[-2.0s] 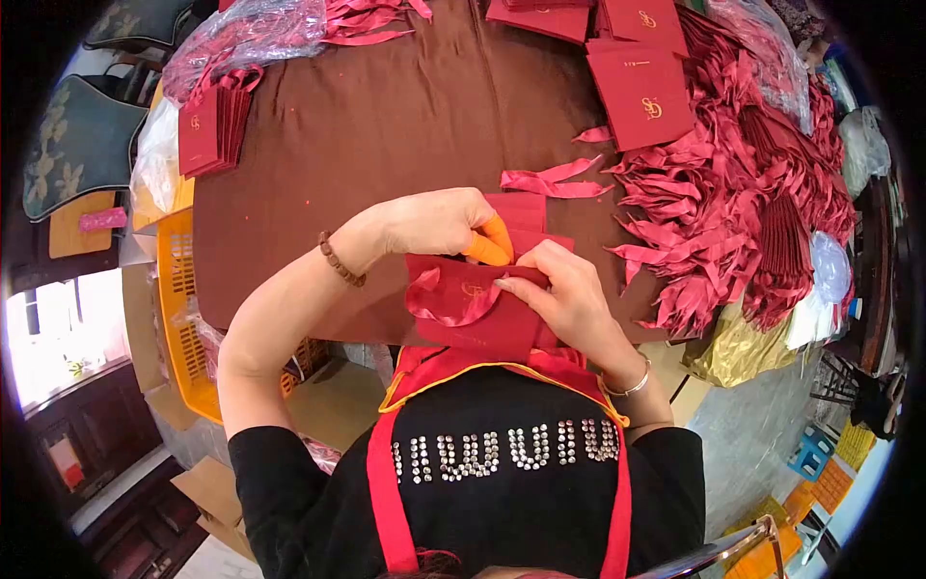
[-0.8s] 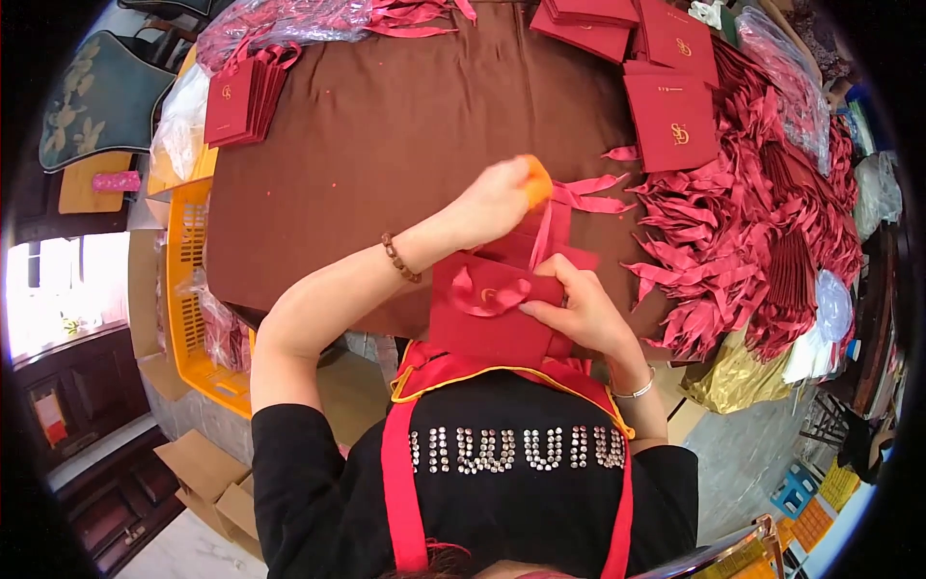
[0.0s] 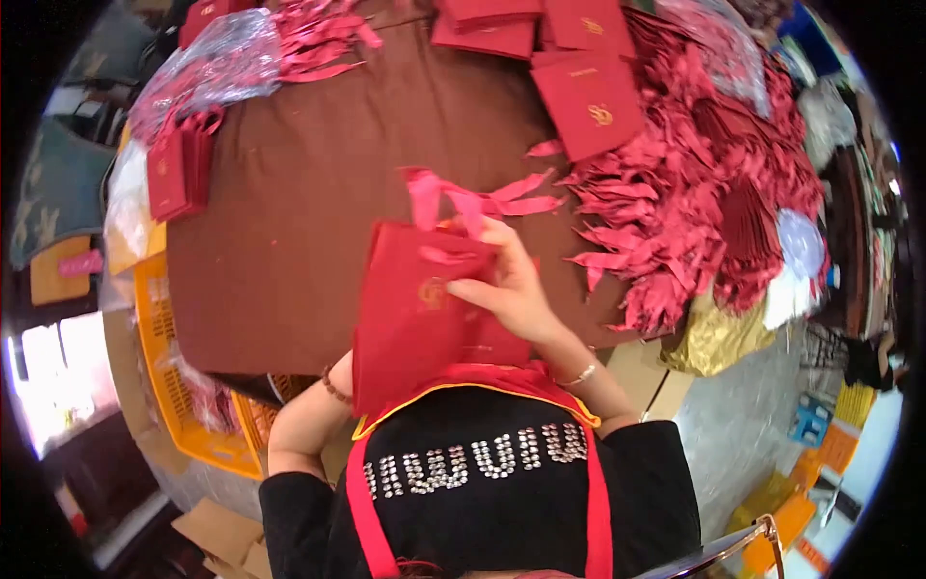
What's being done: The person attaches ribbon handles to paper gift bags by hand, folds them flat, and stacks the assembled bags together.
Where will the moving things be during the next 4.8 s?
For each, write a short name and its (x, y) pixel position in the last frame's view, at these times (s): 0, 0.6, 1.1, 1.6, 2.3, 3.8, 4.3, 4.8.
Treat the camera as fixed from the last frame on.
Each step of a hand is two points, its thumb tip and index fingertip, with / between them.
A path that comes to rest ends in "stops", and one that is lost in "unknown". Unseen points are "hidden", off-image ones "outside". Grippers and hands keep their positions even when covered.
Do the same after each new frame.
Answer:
red paper gift bag with gold logo: (420, 311) (462, 288) (452, 280) (455, 295) (473, 308) (466, 319) (456, 328) (456, 333)
red satin ribbon: (446, 256) (421, 205) (421, 205) (421, 205) (421, 205) (421, 205) (462, 250) (455, 250)
red satin ribbon: hidden hidden (471, 338) (454, 343) (471, 363) (472, 367) (427, 342) (447, 312)
left hand: (413, 287)/(440, 272) (416, 289)/(408, 248) (455, 321)/(466, 292) (405, 274)/(406, 253) (428, 285)/(425, 273) (432, 274)/(431, 263) (424, 295)/(440, 296) (437, 258)/(447, 255)
right hand: (451, 288)/(472, 240) (588, 270)/(594, 258) (455, 321)/(473, 312) (449, 255)/(447, 226) (459, 268)/(457, 258) (461, 285)/(456, 274) (452, 315)/(450, 293) (458, 310)/(454, 292)

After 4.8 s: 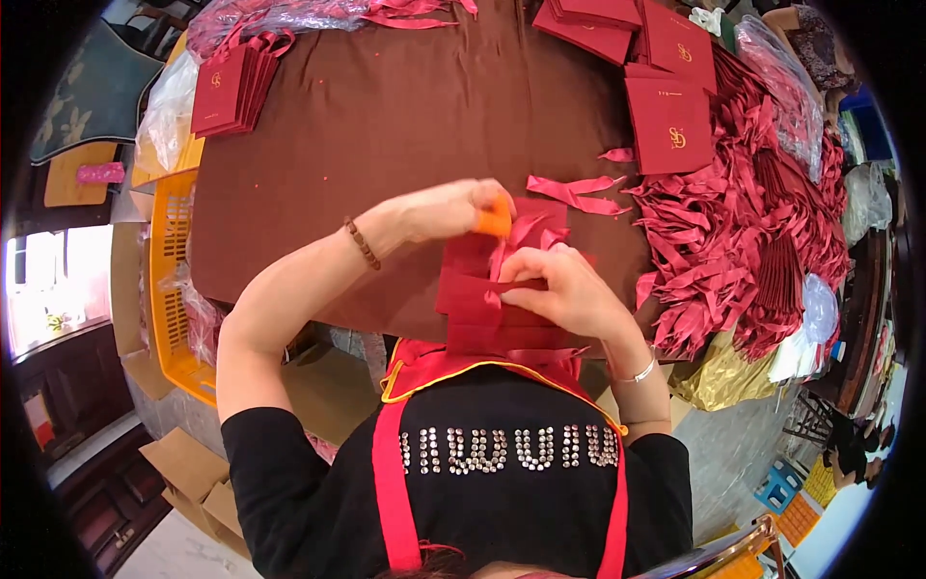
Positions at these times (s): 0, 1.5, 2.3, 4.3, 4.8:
red paper gift bag with gold logo: (503, 313) (514, 279) (516, 295) (488, 311) (490, 314)
red satin ribbon: (535, 229) (525, 207) (525, 207) (557, 247) (559, 249)
red satin ribbon: (495, 289) (474, 256) (458, 255) (467, 320) (469, 321)
left hand: (499, 233)/(507, 233) (523, 309)/(536, 272) (513, 270)/(514, 257) (514, 269)/(522, 269) (523, 274)/(532, 266)
right hand: (512, 291)/(512, 271) (545, 304)/(542, 292) (550, 274)/(555, 248) (531, 301)/(537, 284) (534, 300)/(541, 283)

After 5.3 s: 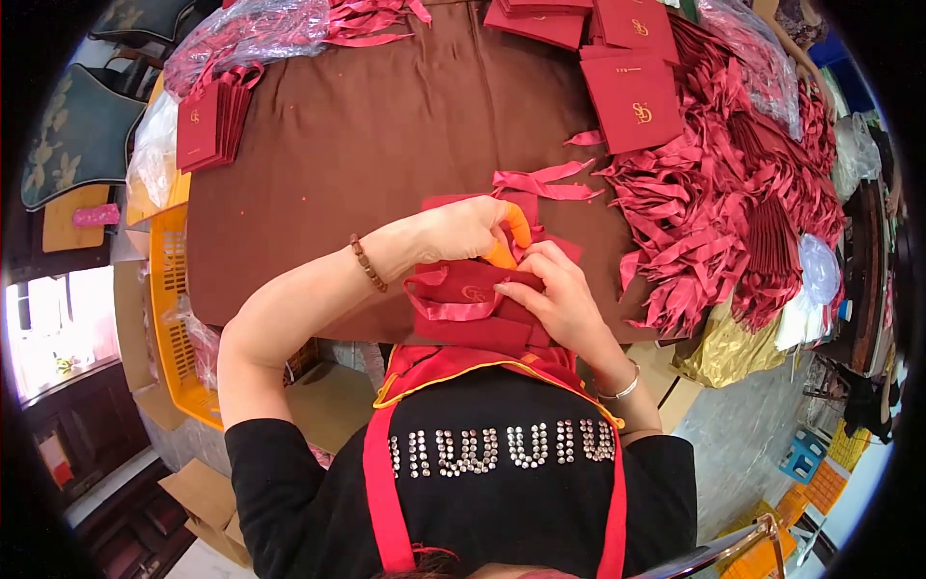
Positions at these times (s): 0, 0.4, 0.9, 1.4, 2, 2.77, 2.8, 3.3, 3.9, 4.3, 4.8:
red paper gift bag with gold logo: (473, 307) (475, 306) (473, 305) (470, 307) (458, 307) (468, 260) (467, 259) (276, 156) (235, 144) (216, 139) (197, 135)
red satin ribbon: (531, 239) (533, 241) (483, 221) (524, 243) (466, 229) (513, 184) (512, 182) (310, 89) hidden hidden hidden
red satin ribbon: (451, 311) (458, 309) (454, 320) (452, 320) (460, 280) (493, 223) (491, 221) (263, 107) hidden hidden hidden
left hand: (494, 260)/(517, 249) (505, 252)/(516, 225) (452, 172)/(460, 178) (474, 233)/(484, 225) (497, 169)/(496, 184) (436, 264)/(445, 214) (435, 265)/(444, 216) (250, 183)/(241, 141) (219, 127)/(210, 110) (223, 103)/(206, 93) (420, 206)/(421, 175)
right hand: (502, 290)/(517, 273) (502, 285)/(519, 276) (505, 294)/(513, 285) (502, 294)/(508, 283) (491, 315)/(504, 271) (512, 240)/(537, 221) (512, 235)/(536, 222) (518, 214)/(522, 201) (545, 229)/(547, 222) (650, 266)/(655, 263) (602, 257)/(607, 250)

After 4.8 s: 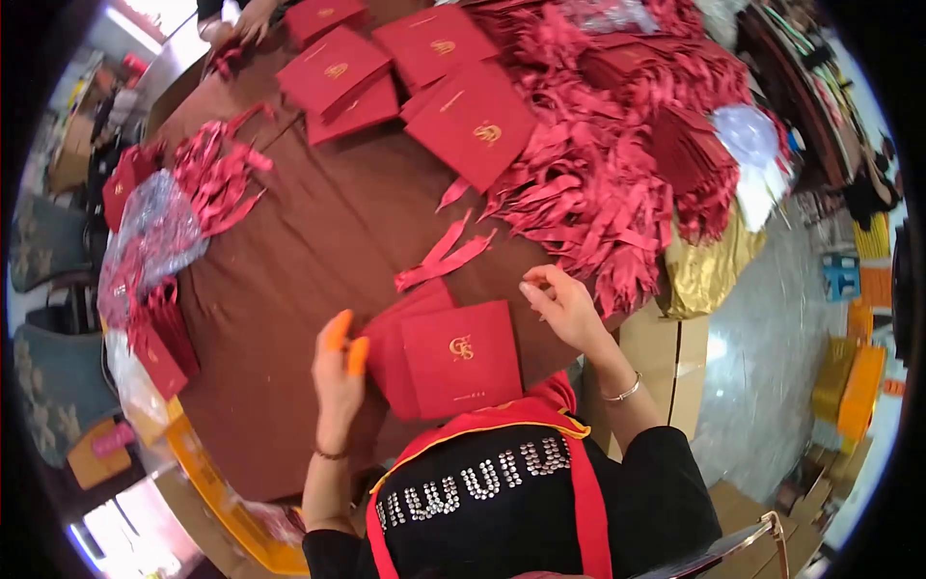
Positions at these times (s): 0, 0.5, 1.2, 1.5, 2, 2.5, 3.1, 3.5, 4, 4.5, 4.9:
red paper gift bag with gold logo: (462, 359) (440, 375) (443, 362) (443, 362) (443, 362) (443, 362) (447, 370) (450, 374) (452, 379) stops
red satin ribbon: (441, 259) (441, 259) (436, 262) (435, 265) (432, 283) (368, 427) (411, 427) (413, 431) (414, 438) (420, 440) (368, 426)
small stack of flat red gift bags: (395, 340) (408, 327) stops
left hand: (354, 341)/(339, 315) (404, 368)/(364, 340) (406, 373)/(369, 348) (390, 327)/(379, 303) (383, 207)/(374, 203) (279, 383)/(271, 364) (398, 367)/(395, 352) (396, 375)/(393, 362) (401, 371)/(396, 360) (411, 369)/(405, 362) (412, 373)/(407, 369)
right hand: (526, 290)/(529, 279) (483, 337)/(481, 297) (488, 255)/(485, 241) (494, 253)/(489, 241) (523, 252)/(512, 244) (485, 379)/(479, 362) (437, 351)/(428, 327) (432, 339)/(422, 326) (433, 343)/(424, 341) (433, 345)/(423, 345) (436, 353)/(423, 347)

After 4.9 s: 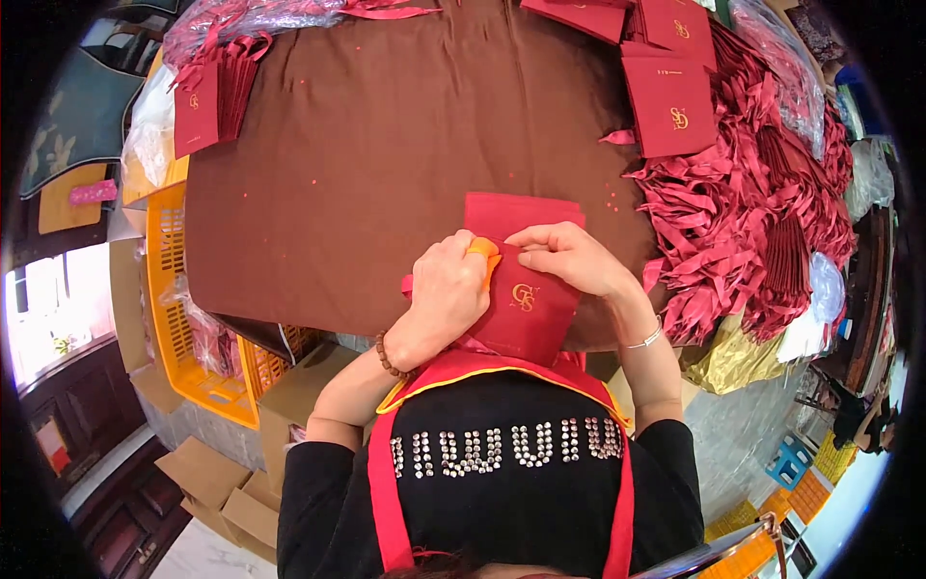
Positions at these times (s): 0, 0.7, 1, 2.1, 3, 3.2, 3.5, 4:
red paper gift bag with gold logo: (518, 301) (515, 306) (508, 310) (502, 295) (503, 290) (502, 293) (502, 293) (523, 285)
red satin ribbon: (417, 289) (459, 343) (438, 295) (446, 281) (441, 292) (436, 324) (485, 243) (509, 258)
left hand: (483, 264)/(483, 257) (496, 270)/(497, 257) (476, 240)/(480, 235) (465, 189)/(476, 187) (437, 332)/(467, 268) (428, 353)/(468, 287) (362, 248)/(428, 155) (511, 281)/(509, 238)
right hand: (522, 260)/(506, 247) (515, 263)/(509, 252) (507, 276)/(506, 260) (505, 260)/(502, 240) (503, 254)/(505, 228) (496, 267)/(492, 232) (468, 322)/(457, 298) (452, 339)/(450, 312)

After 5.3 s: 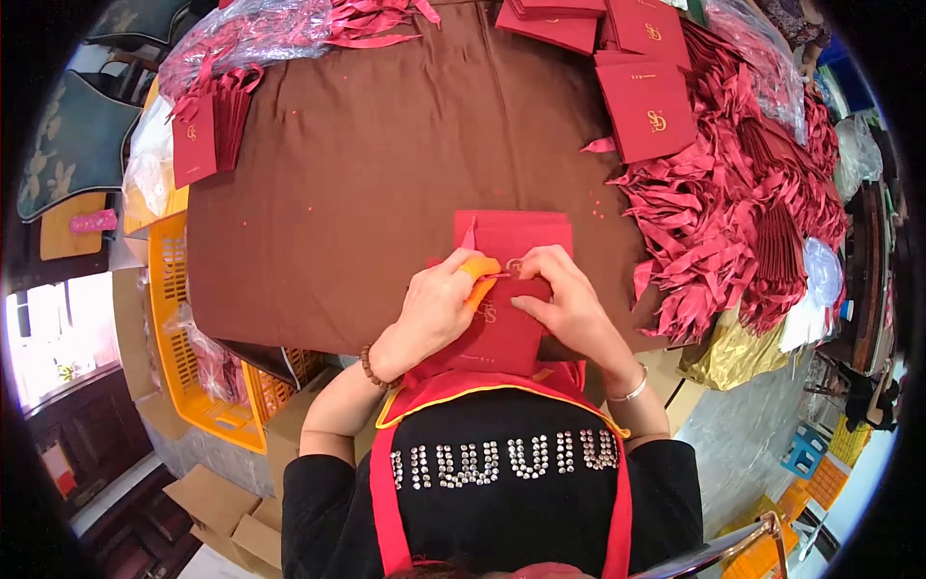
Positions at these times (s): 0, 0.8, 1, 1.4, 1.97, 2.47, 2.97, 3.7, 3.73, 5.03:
red paper gift bag with gold logo: (485, 318) (489, 311) (491, 310) (493, 311) (493, 324) (478, 332) (482, 332) (474, 327) (474, 327) (459, 323)
red satin ribbon: (485, 278) (419, 286) (419, 287) (418, 283) (406, 287) (450, 350) (452, 346) (472, 357) (472, 357) (481, 230)
left hand: (484, 283)/(488, 269) (489, 308)/(493, 292) (492, 306)/(496, 291) (495, 307)/(500, 291) (503, 300)/(503, 268) (488, 282)/(488, 280) (492, 291)/(492, 296) (497, 246)/(497, 252) (496, 245)/(496, 250) (457, 276)/(484, 257)
right hand: (520, 297)/(523, 269) (531, 295)/(530, 287) (532, 295)/(529, 286) (532, 297)/(531, 290) (525, 308)/(524, 293) (504, 315)/(520, 299) (509, 309)/(518, 293) (507, 314)/(515, 294) (506, 313)/(515, 293) (486, 306)/(514, 244)

